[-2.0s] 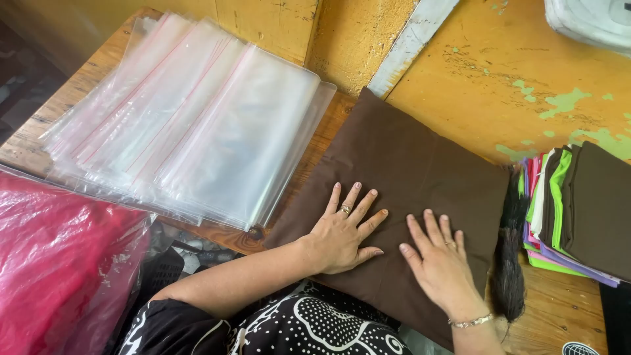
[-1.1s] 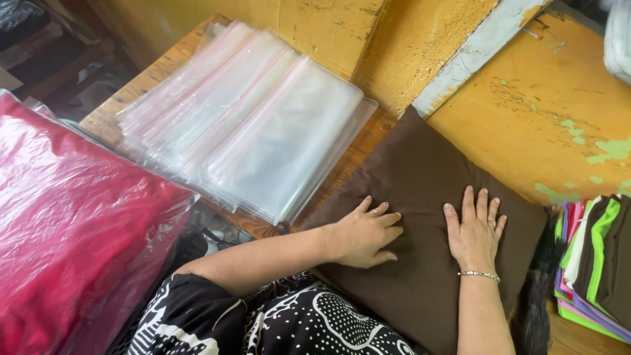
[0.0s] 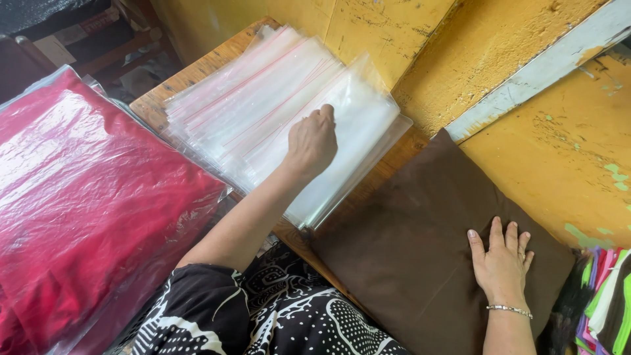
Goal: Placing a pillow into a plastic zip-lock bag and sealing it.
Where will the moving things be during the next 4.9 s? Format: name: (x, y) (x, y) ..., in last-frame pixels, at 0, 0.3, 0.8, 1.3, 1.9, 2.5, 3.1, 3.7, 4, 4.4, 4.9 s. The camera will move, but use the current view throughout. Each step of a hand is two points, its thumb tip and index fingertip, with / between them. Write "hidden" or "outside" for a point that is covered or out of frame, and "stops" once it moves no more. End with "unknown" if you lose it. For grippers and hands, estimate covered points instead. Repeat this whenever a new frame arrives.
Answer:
brown pillow: (441, 248) (441, 248) (441, 248) (441, 248) (441, 248) (441, 248) (441, 248) (441, 248) (441, 248) (441, 248) (474, 254)
clear zip-lock bag: (330, 138) (375, 149) (397, 182) (393, 188) (439, 214) (438, 233) (397, 179) (361, 172) (359, 171) (360, 171) (344, 166)
left hand: (319, 128)/(326, 128) (389, 182)/(397, 173) (452, 289)/(465, 276) (368, 174)/(364, 167) (359, 166)/(341, 140) (419, 235)/(439, 223) (389, 186)/(411, 159) (457, 271)/(466, 204) (428, 223)/(447, 199) (423, 214)/(424, 217) (416, 233)/(411, 214)
right hand: (474, 233)/(498, 220) (454, 233)/(465, 215) (430, 196)/(430, 191) (411, 200)/(426, 193) (520, 236)/(526, 234) (531, 287)/(527, 277) (473, 233)/(465, 234) (454, 211)/(443, 222) (443, 216)/(439, 222) (493, 227)/(526, 207) (487, 267)/(517, 255)

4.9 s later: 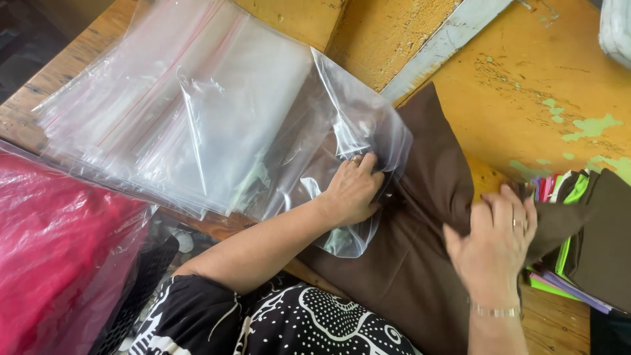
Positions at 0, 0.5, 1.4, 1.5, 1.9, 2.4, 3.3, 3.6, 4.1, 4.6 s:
brown pillow: (434, 232) (435, 242) (464, 265) (456, 264) (468, 260) (466, 238) (456, 239) (467, 253) (495, 244) (476, 226)
clear zip-lock bag: (291, 148) (290, 151) (307, 159) (309, 158) (327, 152) (344, 122) (326, 146) (346, 144) (387, 144) (384, 151)
left hand: (377, 204)/(370, 186) (365, 162)/(374, 140) (379, 167)/(391, 163) (380, 173)/(399, 164) (406, 193)/(431, 173) (351, 197)/(360, 188) (434, 197)/(420, 137) (458, 255)/(455, 199) (432, 229)/(428, 196) (434, 238)/(440, 207)
right hand: (448, 228)/(474, 213) (415, 260)/(443, 229) (507, 276)/(482, 235) (491, 269)/(460, 236) (485, 259)/(451, 228) (484, 239)/(480, 202) (437, 238)/(425, 223) (446, 219)/(489, 187) (486, 211)/(498, 197) (473, 195)/(495, 183)

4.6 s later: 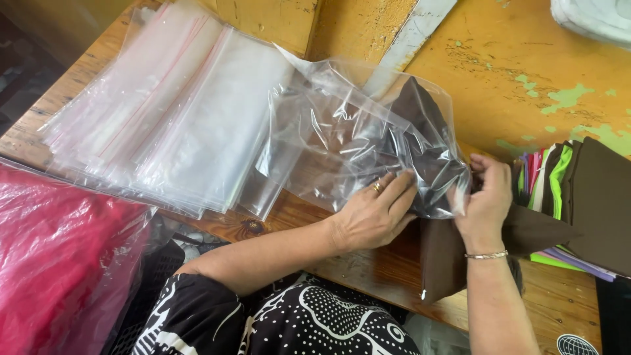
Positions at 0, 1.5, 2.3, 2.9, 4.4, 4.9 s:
brown pillow: (444, 187) (436, 169) (416, 166) (433, 201) (451, 192) (466, 193)
clear zip-lock bag: (365, 138) (359, 104) (346, 110) (334, 147) (444, 131) (463, 140)
left hand: (420, 214)/(421, 183) (379, 195)/(374, 198) (379, 206)/(390, 196) (434, 146)/(422, 125) (489, 226)/(487, 199) (378, 189)/(383, 152)
right hand: (456, 172)/(474, 158) (497, 224)/(500, 205) (464, 205)/(465, 194) (480, 244)/(462, 227) (476, 213)/(468, 212) (516, 212)/(507, 203)

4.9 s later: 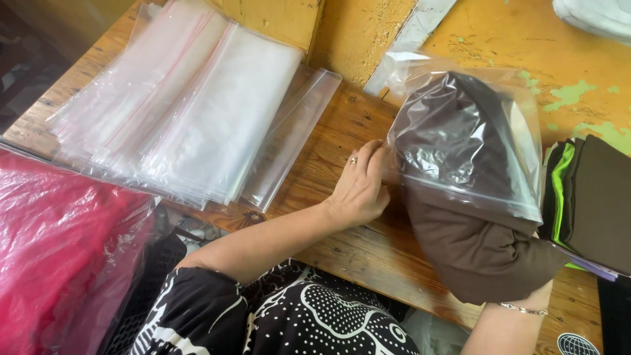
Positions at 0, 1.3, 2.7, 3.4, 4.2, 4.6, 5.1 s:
brown pillow: (468, 192) (443, 202) (389, 186) (390, 181) (393, 183) (389, 202) (399, 210)
clear zip-lock bag: (465, 138) (423, 182) (375, 167) (374, 163) (368, 161) (377, 184) (388, 187)
left hand: (380, 187)/(386, 150) (458, 236)/(463, 180) (462, 218)/(456, 161) (464, 220)/(463, 172) (430, 170)/(423, 136) (447, 179)/(433, 140) (435, 163)/(417, 123)
right hand: (518, 211)/(510, 202) (505, 256)/(520, 243) (448, 259)/(455, 229) (479, 211)/(477, 214) (450, 188)/(489, 175) (477, 204)/(489, 192) (461, 193)/(461, 178)

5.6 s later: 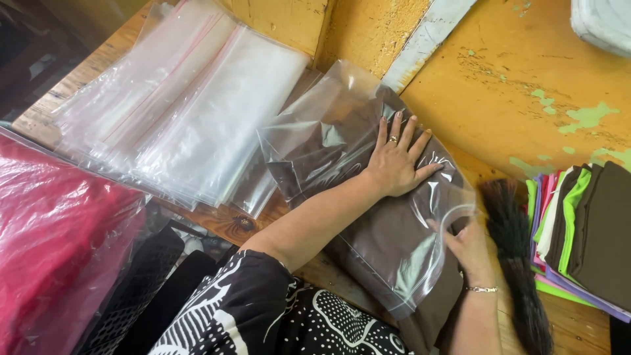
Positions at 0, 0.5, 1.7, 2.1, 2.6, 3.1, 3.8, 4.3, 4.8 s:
brown pillow: (385, 212) (430, 226) (427, 211) (410, 202) (407, 206) (400, 211) (390, 215) (428, 212) (426, 219)
clear zip-lock bag: (370, 182) (420, 207) (408, 196) (395, 192) (397, 196) (386, 195) (375, 205) (423, 201) (411, 213)
left hand: (440, 167)/(428, 133) (471, 212)/(458, 163) (399, 238)/(360, 219) (416, 226)/(413, 176) (417, 244)/(414, 189) (428, 158)/(419, 124) (418, 191)/(407, 147) (410, 191)/(398, 145) (399, 212)/(358, 209)
right hand: (430, 233)/(450, 216) (543, 232)/(541, 235) (515, 211)/(508, 207) (503, 208)/(503, 202) (480, 218)/(485, 215) (473, 216)/(487, 199) (472, 213)/(503, 204) (502, 221)/(528, 225) (504, 221)/(530, 227)

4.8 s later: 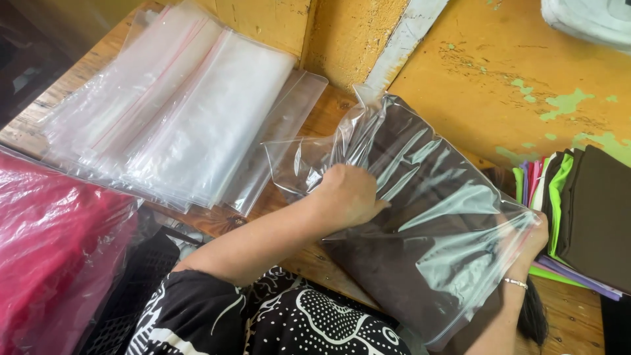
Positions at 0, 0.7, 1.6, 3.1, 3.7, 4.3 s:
brown pillow: (419, 212) (407, 200) (399, 192) (391, 186) (377, 171) (379, 182)
clear zip-lock bag: (404, 207) (393, 190) (384, 182) (401, 195) (397, 184) (394, 191)
left hand: (392, 206)/(351, 205) (345, 65)/(342, 70) (449, 180)/(441, 139) (444, 208)/(437, 165) (461, 192)/(448, 151) (432, 206)/(423, 169)
right hand: (495, 210)/(519, 215) (496, 212)/(509, 211) (478, 230)/(478, 205) (470, 242)/(467, 220) (437, 237)/(436, 231) (481, 239)/(476, 228)

